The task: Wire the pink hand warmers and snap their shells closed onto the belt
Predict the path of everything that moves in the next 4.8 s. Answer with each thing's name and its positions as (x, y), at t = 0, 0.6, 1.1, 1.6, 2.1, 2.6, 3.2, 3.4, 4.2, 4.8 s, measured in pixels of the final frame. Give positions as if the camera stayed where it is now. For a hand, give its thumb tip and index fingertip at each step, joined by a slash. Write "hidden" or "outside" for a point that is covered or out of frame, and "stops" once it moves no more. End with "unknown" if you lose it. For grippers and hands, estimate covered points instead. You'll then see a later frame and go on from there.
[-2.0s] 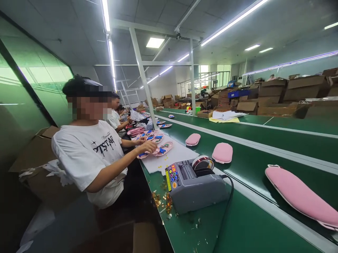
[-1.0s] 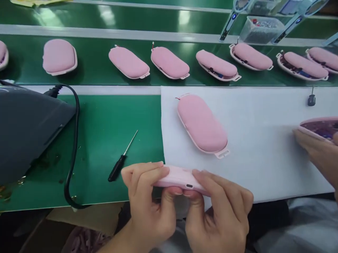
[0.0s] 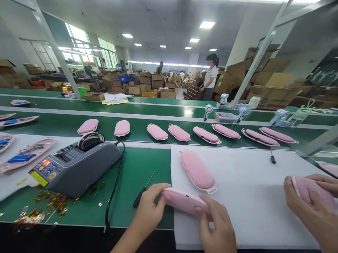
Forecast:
pink hand warmer: (186, 202) (182, 133) (165, 129) (179, 135) stops
pink hand warmer: (157, 131) (157, 131) (152, 125) (167, 162) (174, 200) (165, 203) (165, 201) (165, 201) (168, 198) (170, 196)
left hand: (168, 193)/(172, 187) (153, 123)/(153, 125) (152, 121)/(150, 122) (161, 149)/(167, 152) (163, 177)/(176, 188) (156, 176)/(170, 190) (155, 178)/(170, 190) (158, 178)/(170, 183) unknown
right hand: (200, 208)/(199, 199) (188, 131)/(188, 134) (166, 125)/(169, 126) unknown

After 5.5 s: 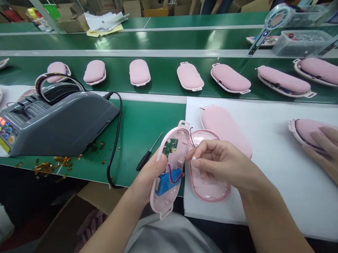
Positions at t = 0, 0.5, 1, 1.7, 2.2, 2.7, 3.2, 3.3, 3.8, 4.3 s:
pink hand warmer: (180, 169) (182, 168) (184, 168) (189, 171) (186, 174) (189, 174) (187, 174) (187, 173) (184, 172) (183, 172)
left hand: (168, 153)/(186, 145) (173, 154)/(184, 138) unknown
right hand: (188, 160)/(193, 161) (185, 153)/(182, 162) (193, 155)/(192, 165) (198, 128)/(190, 128) (196, 145)/(183, 144) (193, 146)/(191, 148) (192, 146)/(190, 146) (192, 147)/(191, 148) (197, 159)/(192, 151) (192, 151)/(197, 151)

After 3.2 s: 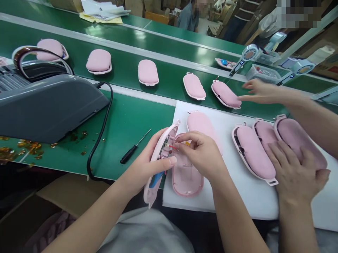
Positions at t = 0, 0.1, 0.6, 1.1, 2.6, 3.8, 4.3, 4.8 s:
pink hand warmer: (170, 166) (169, 165) (167, 163) (166, 163) (167, 161) (173, 166) (163, 172) (165, 170)
black-handled screwdriver: (134, 148) (134, 148) (134, 148) (134, 148) (134, 148) (134, 148) (134, 148) (109, 147)
left hand: (177, 157)/(171, 128) (177, 156)/(171, 128) (174, 150)/(171, 127) (170, 154)/(170, 127) unknown
right hand: (176, 142)/(175, 142) (176, 144)/(175, 145) (180, 152)/(176, 146) (176, 145)/(180, 145) (172, 161)/(167, 159) (198, 178)/(196, 168) (184, 162)/(188, 150) (101, 143)/(106, 145)

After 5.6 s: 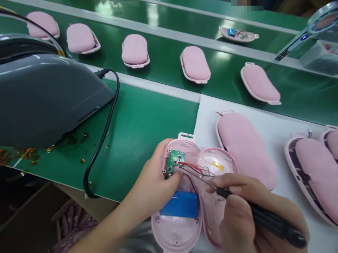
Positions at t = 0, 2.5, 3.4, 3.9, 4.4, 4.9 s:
pink hand warmer: (190, 197) (194, 189) (209, 200) (198, 215) (211, 207) (222, 221)
black-handled screwdriver: (232, 198) hidden (125, 133) stops
left hand: (183, 169)/(181, 143) (180, 167)/(182, 143) (180, 171)/(174, 147) (182, 177)/(177, 140) (196, 182)/(211, 168) (200, 183)/(222, 150)

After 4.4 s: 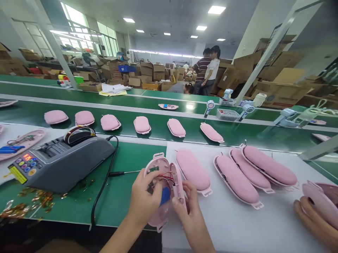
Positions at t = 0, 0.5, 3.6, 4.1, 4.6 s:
pink hand warmer: (166, 191) (168, 192) hidden hidden (172, 203)
left hand: (158, 179)/(164, 173) (158, 178)/(165, 164) outside unknown
right hand: (176, 196)/(178, 184) (184, 217)/(185, 192) unknown

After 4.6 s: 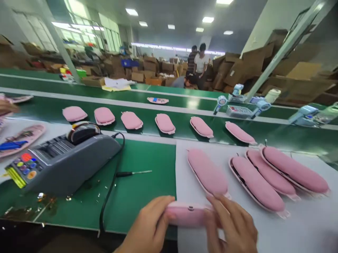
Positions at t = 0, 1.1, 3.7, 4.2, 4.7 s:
pink hand warmer: (190, 214) (191, 205) (193, 123) (201, 129) (201, 129)
pink hand warmer: (165, 123) (165, 123) (181, 123) (182, 170) (166, 215)
left hand: (170, 218)/(177, 205) (170, 201)/(176, 191) (181, 117)/(177, 117) (191, 197)/(187, 144) (160, 201)/(169, 204)

